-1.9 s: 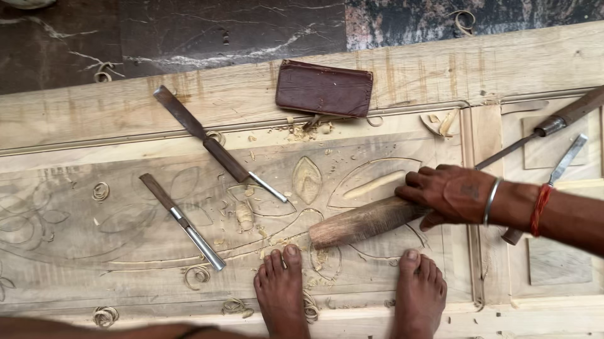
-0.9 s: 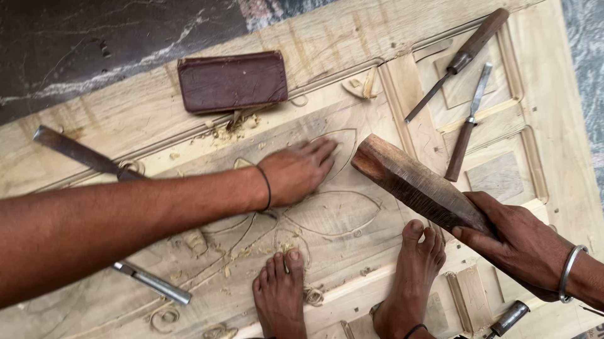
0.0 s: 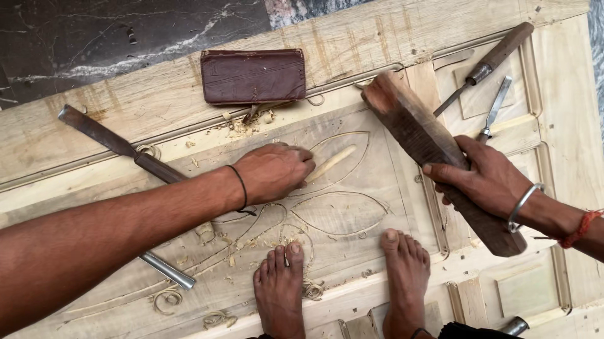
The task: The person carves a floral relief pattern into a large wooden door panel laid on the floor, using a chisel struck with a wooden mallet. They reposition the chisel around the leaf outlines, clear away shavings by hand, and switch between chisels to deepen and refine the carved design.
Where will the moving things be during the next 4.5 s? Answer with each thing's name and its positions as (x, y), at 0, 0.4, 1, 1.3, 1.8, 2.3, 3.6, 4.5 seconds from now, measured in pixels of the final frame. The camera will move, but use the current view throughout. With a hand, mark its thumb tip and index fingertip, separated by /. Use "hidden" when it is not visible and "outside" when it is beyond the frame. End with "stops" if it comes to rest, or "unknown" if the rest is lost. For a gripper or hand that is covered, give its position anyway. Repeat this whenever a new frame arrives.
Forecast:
dark wooden block mallet: (442, 162) (391, 98) (388, 91) (390, 95) (379, 106) (377, 108) (382, 104) (402, 103)
wide dark-bladed chisel with wooden handle: (133, 154) (133, 154) (133, 154) (133, 154) (133, 154) (133, 154) (245, 112) (265, 120)
left hand: (300, 181)/(305, 164) (257, 149)/(249, 145) (151, 140)/(146, 132) (126, 186)/(121, 182) (138, 241)/(114, 244) (150, 200)/(117, 188) (239, 76)/(246, 93) (269, 80)/(276, 100)
right hand: (427, 165)/(443, 165) (382, 107)/(408, 117) (378, 106)/(409, 108) (386, 114)/(419, 108) (379, 135)/(410, 122) (387, 140)/(405, 113) (377, 126)/(405, 99) (390, 118)/(408, 94)

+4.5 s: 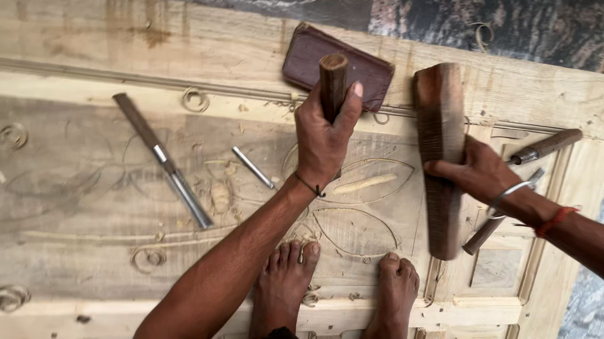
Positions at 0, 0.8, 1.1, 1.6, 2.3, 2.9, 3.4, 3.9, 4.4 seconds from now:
dark wooden block mallet: (441, 158) (445, 27) (445, 29) (489, 24) (514, 29) (502, 74) (506, 88) (501, 43) (486, 41)
wide dark-bladed chisel with wooden handle: (333, 125) (324, 114) (324, 114) (324, 113) (324, 115) (316, 109) (327, 116) (332, 109) (335, 112)
left hand: (359, 90)/(351, 110) (349, 79)/(341, 99) (345, 77)/(342, 98) (348, 79)/(342, 100) (348, 81)/(338, 105) (336, 80)/(332, 102) (352, 82)/(346, 99) (360, 74)/(352, 95) (362, 76)/(350, 100)
right hand: (428, 168)/(446, 152) (378, 239)/(380, 243) (382, 243)/(380, 251) (383, 241)/(380, 249) (384, 245)/(380, 252) (383, 246)/(382, 249) (384, 246)/(381, 251) (384, 246)/(380, 253) (385, 250)/(380, 257)

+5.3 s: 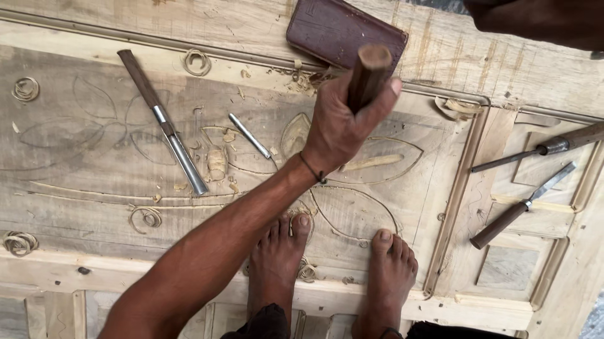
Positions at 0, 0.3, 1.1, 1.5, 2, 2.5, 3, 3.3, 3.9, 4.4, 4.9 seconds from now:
dark wooden block mallet: (491, 11) (556, 61) (486, 20) (510, 23) (543, 27) (581, 32) (507, 20) (585, 65) (586, 56) (530, 36) (482, 19)
wide dark-bladed chisel with wooden handle: (353, 118) (331, 70) (348, 78) (342, 78) (349, 81) (354, 85) (356, 99) (330, 76) (351, 75) (355, 72) (360, 81)
left hand: (389, 75)/(366, 103) (354, 24)/(350, 56) (380, 42)/(368, 69) (370, 35)/(361, 68) (378, 40)/(366, 72) (388, 47)/(370, 79) (395, 67)/(380, 97) (352, 30)/(346, 72) (383, 35)/(368, 72) (383, 28)/(373, 65) (392, 35)/(379, 69)

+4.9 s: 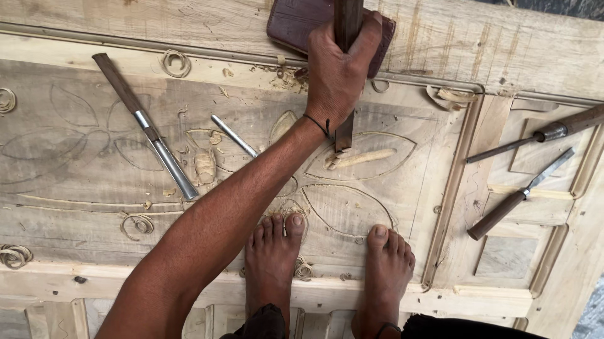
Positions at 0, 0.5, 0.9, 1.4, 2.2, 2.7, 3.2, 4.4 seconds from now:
dark wooden block mallet: (474, 1) outside outside (584, 53) hidden hidden outside hidden
wide dark-bladed chisel with wooden handle: (345, 73) (347, 78) (354, 107) (336, 68) (347, 64) (350, 72) (354, 78) (355, 62)
left hand: (376, 23)/(365, 60) (382, 31)/(373, 62) (393, 64)/(375, 90) (363, 21)/(353, 62) (378, 14)/(362, 53) (378, 20)/(369, 50) (388, 33)/(379, 57) (387, 5)/(372, 44)

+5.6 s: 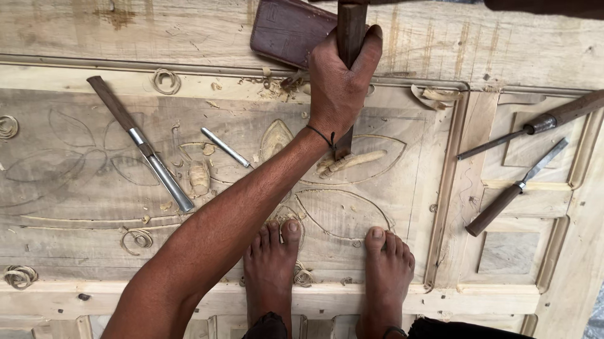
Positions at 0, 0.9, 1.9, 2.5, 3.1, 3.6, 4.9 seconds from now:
dark wooden block mallet: (415, 1) hidden hidden hidden hidden hidden (595, 35)
wide dark-bladed chisel with wooden handle: (347, 83) (346, 66) (358, 72) (343, 62) (361, 65) (362, 70) (362, 63)
left hand: (380, 40)/(370, 65) (377, 14)/(362, 52) (389, 22)/(377, 50) outside/(354, 48) (396, 14)/(377, 53) (398, 17)/(380, 49) (396, 3)/(378, 45)
right hand: (378, 232)/(380, 238) (373, 244)/(377, 233) (375, 235)/(378, 238) (377, 233)/(377, 240) (377, 236)/(375, 244) (371, 241)/(373, 236) (374, 238)/(372, 244)

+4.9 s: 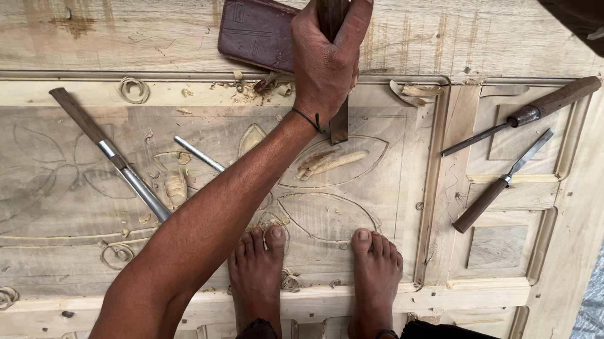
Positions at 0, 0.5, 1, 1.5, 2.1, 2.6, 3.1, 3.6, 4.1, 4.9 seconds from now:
wide dark-bladed chisel with wooden handle: (335, 62) (343, 64) (345, 68) (347, 90) (342, 62) (350, 61) (352, 69) (359, 75) (346, 61) (361, 60)
left hand: outside/(351, 43) (378, 7)/(353, 50) (377, 14)/(362, 48) (382, 32)/(362, 65) (374, 0)/(362, 43) (386, 0)/(365, 51) (387, 8)/(368, 45) (403, 27)/(382, 58) outside/(361, 43) (401, 6)/(381, 47)
right hand: (364, 237)/(363, 242) (364, 235)/(363, 244) (361, 235)/(365, 240) (364, 236)/(364, 239) (358, 249)/(360, 235) (361, 247)/(363, 234) (358, 247)/(362, 238) (361, 239)/(364, 237) (358, 236)/(364, 237) (361, 255)/(360, 234)

